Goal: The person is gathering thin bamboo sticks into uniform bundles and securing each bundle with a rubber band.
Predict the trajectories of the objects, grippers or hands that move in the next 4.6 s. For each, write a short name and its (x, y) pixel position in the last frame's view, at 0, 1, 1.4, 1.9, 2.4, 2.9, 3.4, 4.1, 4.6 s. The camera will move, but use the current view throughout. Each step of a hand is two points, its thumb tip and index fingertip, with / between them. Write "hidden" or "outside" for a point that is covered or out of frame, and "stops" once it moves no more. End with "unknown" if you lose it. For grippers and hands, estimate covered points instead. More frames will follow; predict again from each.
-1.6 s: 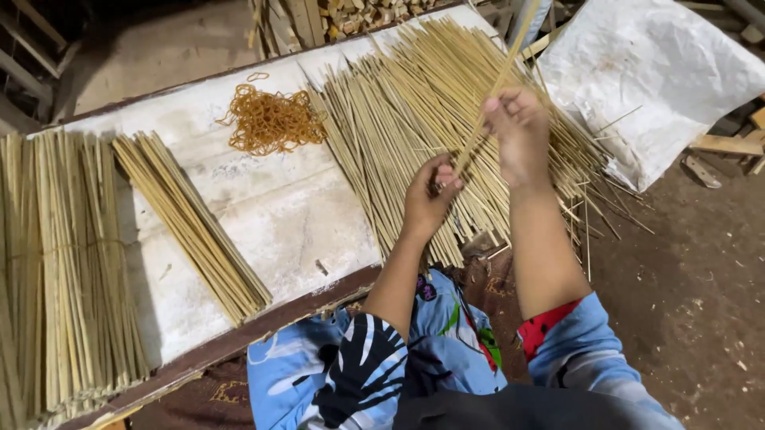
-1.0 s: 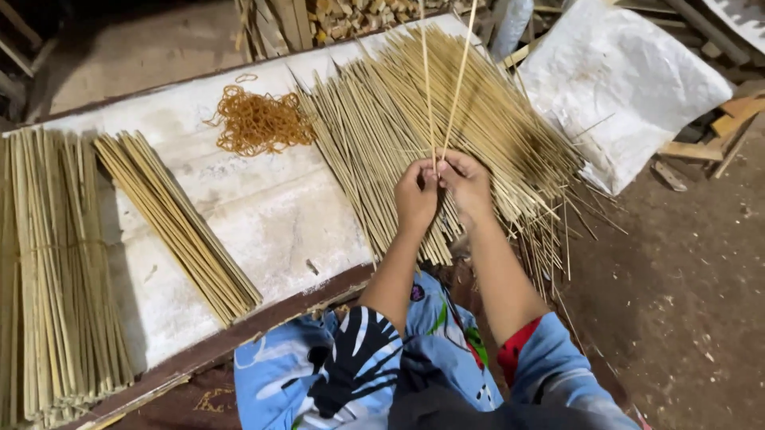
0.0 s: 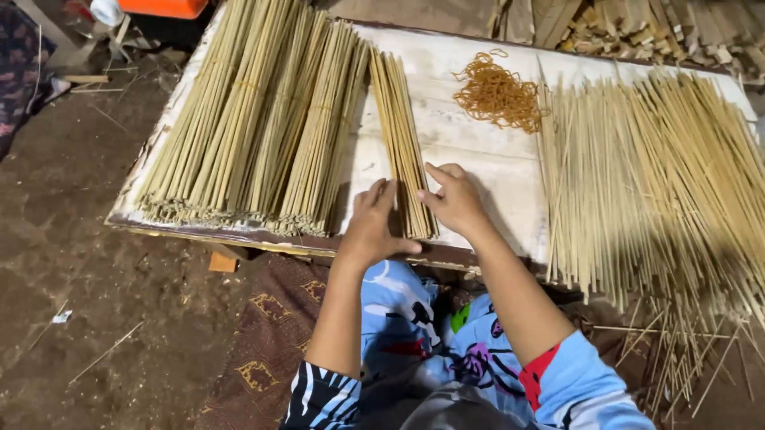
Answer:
thin bamboo stick: hidden hidden (731, 174) (757, 170) (725, 152) (633, 141) (402, 124) hidden hidden
thin bamboo stick: hidden hidden hidden outside (733, 153) (655, 143) (429, 138) (431, 149) (431, 149)
left hand: (422, 257)/(393, 185) (667, 262)/(673, 246) (659, 245)/(660, 234) (660, 243)/(658, 230) (654, 247)/(664, 225) (598, 244)/(603, 220) (416, 235)/(407, 193) (457, 219)/(444, 187) (644, 257)/(656, 240)
right hand: (421, 197)/(427, 167) (661, 253)/(672, 254) (711, 232)/(706, 227) (723, 208)/(732, 209) (660, 234)/(668, 230) (593, 230)/(599, 221) (439, 214)/(443, 194) (468, 212)/(471, 186) (656, 261)/(667, 253)

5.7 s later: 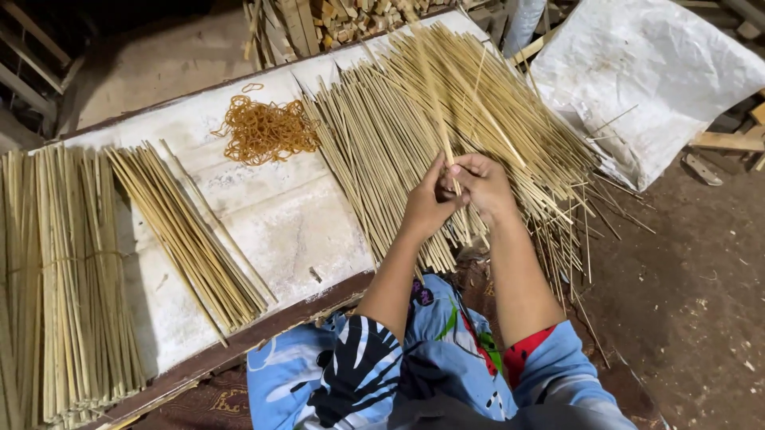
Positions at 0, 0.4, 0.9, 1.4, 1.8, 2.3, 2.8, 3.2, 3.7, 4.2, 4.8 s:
thin bamboo stick: (435, 102) (411, 90) (381, 131) (378, 143) (399, 105) (305, 139) hidden hidden hidden hidden hidden
thin bamboo stick: hidden hidden hidden (417, 73) (405, 98) (379, 126) hidden hidden hidden hidden hidden
small loose bundle of bamboo sticks: (185, 236) (185, 236) (185, 236) (185, 236) (185, 236) (185, 236) (182, 220) (177, 226) (186, 236) stops
left hand: (472, 194)/(442, 150) (456, 193)/(439, 160) (444, 177)/(426, 167) (412, 184)/(403, 169) (434, 184)/(420, 168) (353, 211)/(326, 185) (221, 283)/(197, 271) (269, 329)/(215, 276) (285, 289)/(222, 245) (464, 205)/(461, 183) (465, 190)/(454, 161)
right hand: (450, 166)/(449, 161) (440, 158)/(441, 151) (423, 167)/(438, 164) (447, 137)/(434, 136) (434, 163)/(431, 146) (380, 195)/(375, 175) (241, 278)/(224, 256) (240, 279)/(223, 257) (343, 216)/(329, 194) (484, 184)/(488, 175) (464, 152)/(469, 145)

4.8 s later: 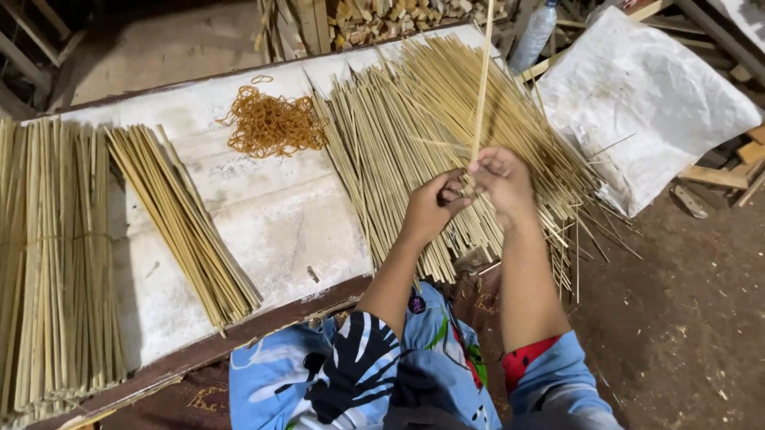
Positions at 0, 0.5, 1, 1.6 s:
pair of thin bamboo sticks: (483, 84) (457, 91) (405, 88) (475, 88)
left hand: (468, 201)/(460, 172) (448, 196)/(445, 177) (424, 175)/(425, 169) (417, 167)/(425, 169)
right hand: (471, 164)/(476, 157) (452, 189)/(455, 181) (447, 190)/(452, 181) (462, 181)/(464, 169)

